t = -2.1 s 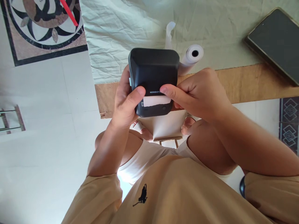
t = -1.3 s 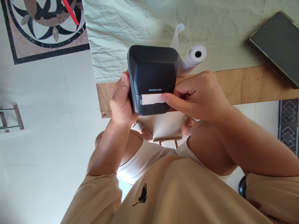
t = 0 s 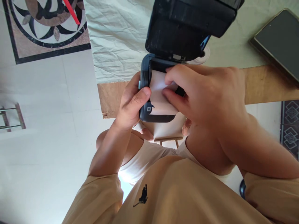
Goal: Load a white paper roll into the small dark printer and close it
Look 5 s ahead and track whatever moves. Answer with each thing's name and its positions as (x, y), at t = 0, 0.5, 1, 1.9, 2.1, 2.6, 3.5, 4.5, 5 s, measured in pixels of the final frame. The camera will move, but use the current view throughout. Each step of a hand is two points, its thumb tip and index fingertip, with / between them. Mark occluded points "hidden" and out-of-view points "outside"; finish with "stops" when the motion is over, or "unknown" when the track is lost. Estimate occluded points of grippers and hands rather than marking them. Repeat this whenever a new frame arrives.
thin white paper roll with wide core: (161, 88) (203, 62) (264, 23) (244, 31) stops
thick white paper roll with narrow core: (202, 57) (202, 57) (202, 57) (199, 57) (199, 59) (200, 61) (202, 62) (200, 64) (206, 60)
left hand: (147, 88)/(156, 83) (134, 80)/(154, 79) (136, 82)/(152, 77) (137, 82)/(152, 80) (137, 83)/(154, 78) stops

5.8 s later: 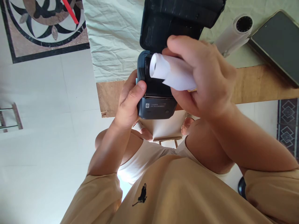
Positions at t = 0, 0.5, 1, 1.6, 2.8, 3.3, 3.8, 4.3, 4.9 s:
small dark printer: (160, 76) (159, 77) (158, 77) (159, 77) hidden (160, 76) (160, 76) (160, 84) (157, 83)
thick white paper roll with narrow core: (173, 72) (174, 73) (165, 72) (170, 65) (167, 70) (160, 88) (162, 89) (162, 105) (159, 101)
right hand: (178, 84)/(163, 51) (186, 72)/(168, 67) (175, 86)/(162, 76) (174, 80)/(169, 60) (177, 80)/(178, 79) (167, 102)/(170, 104) unknown

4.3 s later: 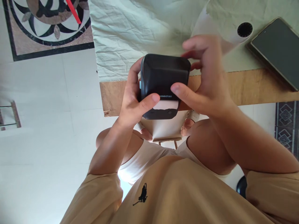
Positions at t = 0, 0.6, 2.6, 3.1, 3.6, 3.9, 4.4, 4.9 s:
small dark printer: (164, 85) (161, 83) (167, 73) (172, 79) (163, 71) stops
thin white paper roll with wide core: (235, 37) (235, 37) (235, 37) (235, 37) (235, 37) (235, 37) (235, 37) (232, 44)
thick white paper roll with narrow core: (166, 105) (163, 101) (168, 80) (170, 90) (237, 51) (203, 61) (194, 60) (195, 59)
left hand: (151, 103)/(147, 62) (150, 90)/(148, 68) (143, 77)/(154, 63) (151, 84)/(164, 69) (142, 72)/(153, 66) (142, 72)/(149, 66) (142, 71)/(149, 66) (142, 72)/(153, 66)
right hand: (172, 90)/(179, 55) (164, 91)/(167, 55) (202, 66)/(208, 73) (176, 89)/(177, 83) (222, 61)/(202, 51) (186, 72)/(191, 68) (193, 70)/(202, 42) (220, 61)/(230, 21)

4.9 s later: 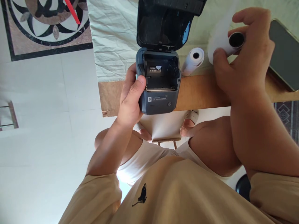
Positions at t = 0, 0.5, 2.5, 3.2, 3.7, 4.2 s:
small dark printer: (160, 71) (160, 71) (160, 72) (160, 73) (162, 73) (160, 81)
thin white paper roll with wide core: (229, 45) (222, 47) (173, 67) (159, 83) (163, 85) (164, 99)
left hand: (140, 72)/(151, 66) (133, 78)/(147, 67) (131, 76)/(149, 67) (138, 83)/(152, 69) (156, 106)/(139, 53) (149, 103)/(139, 54)
right hand: (217, 62)/(227, 23) (216, 67)/(230, 15) (177, 80)/(173, 70) (167, 94)/(164, 93) (195, 70)/(194, 60) (169, 85)/(196, 100)

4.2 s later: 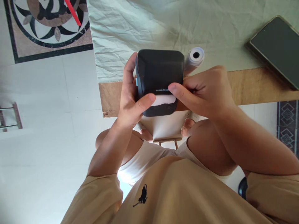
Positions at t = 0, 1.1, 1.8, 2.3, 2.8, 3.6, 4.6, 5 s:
small dark printer: (160, 82) (156, 77) (156, 78) (161, 76) (167, 73) stops
thin white paper roll with wide core: (164, 100) (160, 98) (157, 98) (160, 92) (163, 85) (274, 33) (225, 48) (225, 48)
left hand: (148, 104)/(138, 54) (130, 69)/(147, 60) (124, 67)/(145, 73) unknown
right hand: (169, 85)/(196, 100) (166, 81)/(189, 95) (166, 90)/(184, 98) unknown

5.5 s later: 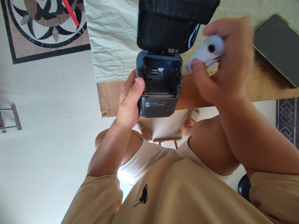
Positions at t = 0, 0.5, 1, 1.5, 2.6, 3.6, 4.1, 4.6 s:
small dark printer: (161, 73) (159, 74) (157, 74) (159, 74) hidden (160, 74) (160, 82) (159, 83)
thick white paper roll with narrow core: (206, 53) (173, 70) (169, 70) (166, 72) (161, 80) (161, 87) (163, 100) (161, 102)
right hand: (192, 69)/(194, 46) (174, 82)/(173, 70) (174, 77)/(172, 79) (174, 78)/(168, 80) (165, 85)/(168, 87) (183, 84)/(184, 80) (199, 71)/(200, 68) (167, 89)/(166, 54)

